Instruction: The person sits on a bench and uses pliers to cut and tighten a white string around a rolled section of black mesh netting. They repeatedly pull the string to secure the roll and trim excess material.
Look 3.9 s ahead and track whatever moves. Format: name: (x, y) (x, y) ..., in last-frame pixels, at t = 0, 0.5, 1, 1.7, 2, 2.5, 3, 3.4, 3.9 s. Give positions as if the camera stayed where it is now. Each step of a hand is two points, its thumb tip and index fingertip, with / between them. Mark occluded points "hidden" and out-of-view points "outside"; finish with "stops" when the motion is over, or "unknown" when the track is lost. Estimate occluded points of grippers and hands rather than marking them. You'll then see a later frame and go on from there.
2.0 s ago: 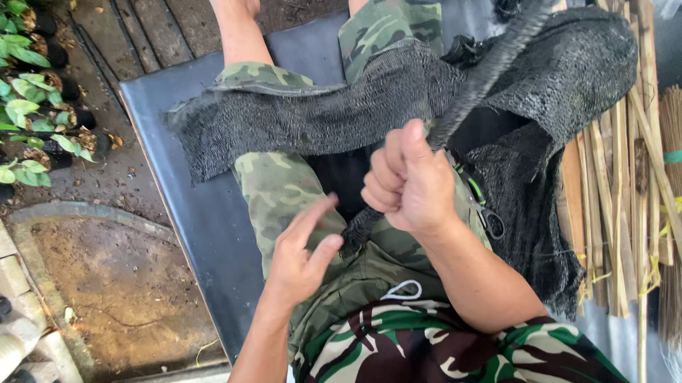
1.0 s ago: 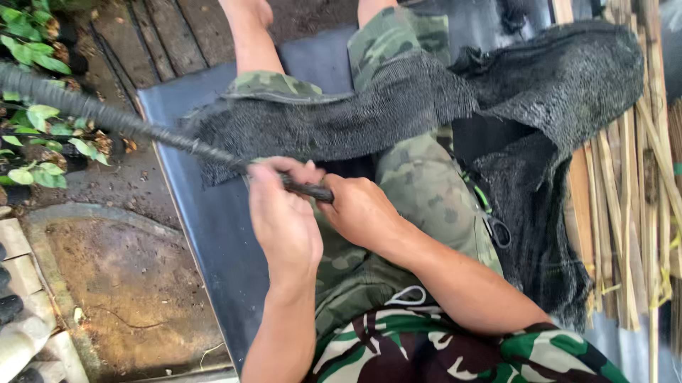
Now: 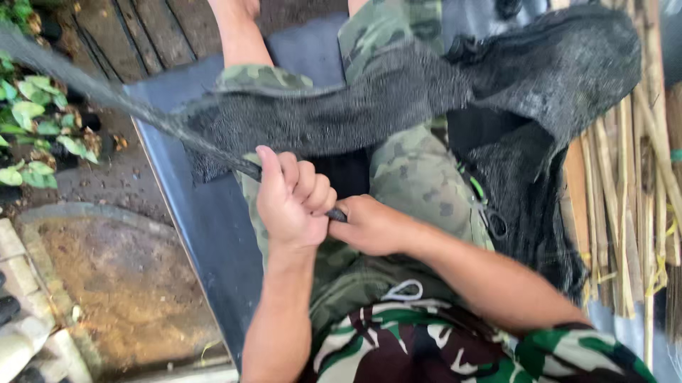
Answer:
rolled black mesh stick: (160, 121) (165, 127) (169, 115) (178, 121) (164, 144) (173, 160) (169, 159) (164, 169) (162, 181)
left hand: (256, 148)/(286, 187) (236, 144)/(276, 187) (267, 149)/(298, 183) (275, 159)/(302, 194) (260, 165)/(287, 210) (270, 170)/(297, 203) (282, 170)/(301, 208) (262, 172)/(293, 208) (232, 173)/(277, 200)
right hand: (333, 226)/(345, 228) (326, 244)/(352, 248) (337, 214)/(346, 215) (332, 214)/(334, 211) (335, 252)/(359, 256) (333, 226)/(340, 216) (339, 234)/(346, 229) (332, 238)/(337, 233) (346, 218)/(351, 232)

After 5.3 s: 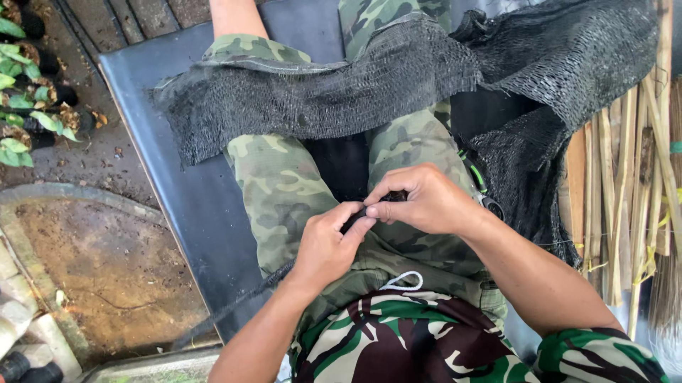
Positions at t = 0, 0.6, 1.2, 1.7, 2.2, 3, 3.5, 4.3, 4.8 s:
rolled black mesh stick: (279, 277) (283, 277) (300, 268) (316, 259) (357, 195) (354, 196) (355, 199) (390, 228) (451, 264)
piece of thin white string: hidden hidden hidden hidden hidden (531, 266) (524, 258) (480, 268) (568, 324)
left hand: (371, 220)/(367, 207) (370, 215)/(367, 211) (370, 208)/(361, 194) (367, 217)/(366, 211) (357, 206)/(353, 197) (366, 198)/(364, 186) (374, 198)/(369, 187) (388, 235)/(392, 220) (452, 276)/(450, 263)
right hand: (374, 214)/(371, 208) (372, 209)/(364, 200) (368, 192)/(366, 194) (371, 200)/(369, 196) (523, 246)/(519, 235) (405, 201)/(399, 189) (386, 192)/(381, 186) (644, 329)/(646, 319) outside

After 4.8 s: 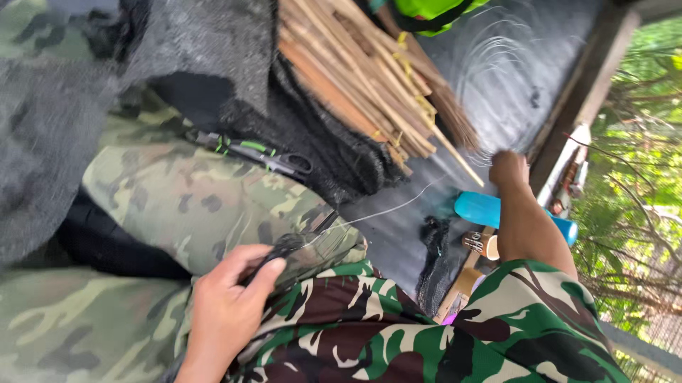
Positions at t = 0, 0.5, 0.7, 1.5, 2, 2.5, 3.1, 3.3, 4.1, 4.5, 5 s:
rolled black mesh stick: (272, 255) (262, 252) (268, 250) (274, 246) (270, 241) (269, 242) (235, 239) (191, 226) outside outside (102, 373)
piece of thin white string: (384, 212) (398, 231) (385, 232) (387, 253) (382, 243) (381, 243) (373, 220) (331, 189) (297, 215) (295, 219) (292, 219)
stick broom with teal band: (432, 74) (432, 74) outside outside outside outside outside outside stops
left hand: (279, 265)/(272, 254) (270, 261)/(265, 252) (274, 257)/(268, 249) (283, 246)/(274, 240) (278, 248)/(272, 241) (277, 246)/(270, 239) (249, 233)/(243, 228) (214, 217)/(211, 213) (150, 248)/(136, 238) (127, 248)/(92, 246) (133, 238)/(95, 233)
right hand: (495, 167)/(495, 164) (479, 59)/(474, 51) (421, 24)/(424, 22) (371, 22)/outside outside outside outside outside (178, 228)/(171, 230) (167, 222)/(141, 208) (140, 248)/(127, 187)

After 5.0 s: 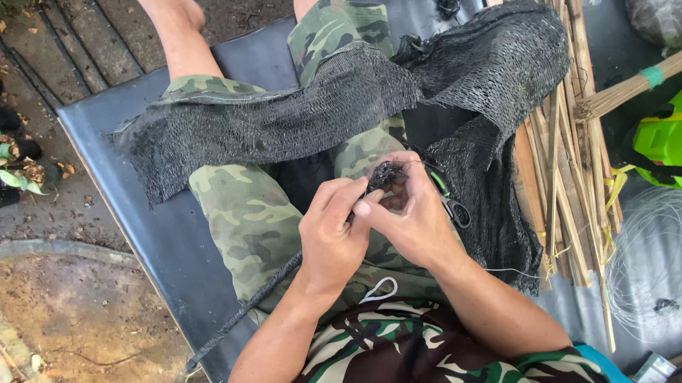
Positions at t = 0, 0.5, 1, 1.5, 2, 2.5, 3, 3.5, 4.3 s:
rolled black mesh stick: (293, 264) (282, 273) (278, 270) (332, 189) (328, 188) (344, 188) (347, 186) (341, 183) (329, 183)
piece of thin white string: (488, 269) (497, 266) (490, 255) (492, 255) (481, 249) (479, 246) (418, 218) (413, 215) (402, 211)
green and black pliers: (436, 179) (436, 179) (436, 179) (436, 179) (436, 179) (436, 179) (436, 179) (429, 162) (404, 164)
left hand: (372, 199)/(363, 182) (363, 190)/(352, 175) (358, 187)/(355, 178) (351, 185)/(347, 180) (345, 187)/(344, 182) (354, 193)/(355, 192) (354, 191)/(354, 193) (349, 191)/(352, 192) (337, 194)/(339, 198)
right hand: (363, 207)/(382, 164) (373, 194)/(378, 179) (368, 191)/(373, 195) (362, 189)/(363, 191) (356, 190)/(356, 193) (364, 195)/(367, 198) (423, 153)/(422, 154) (429, 173)/(433, 157) (411, 166)/(402, 160)

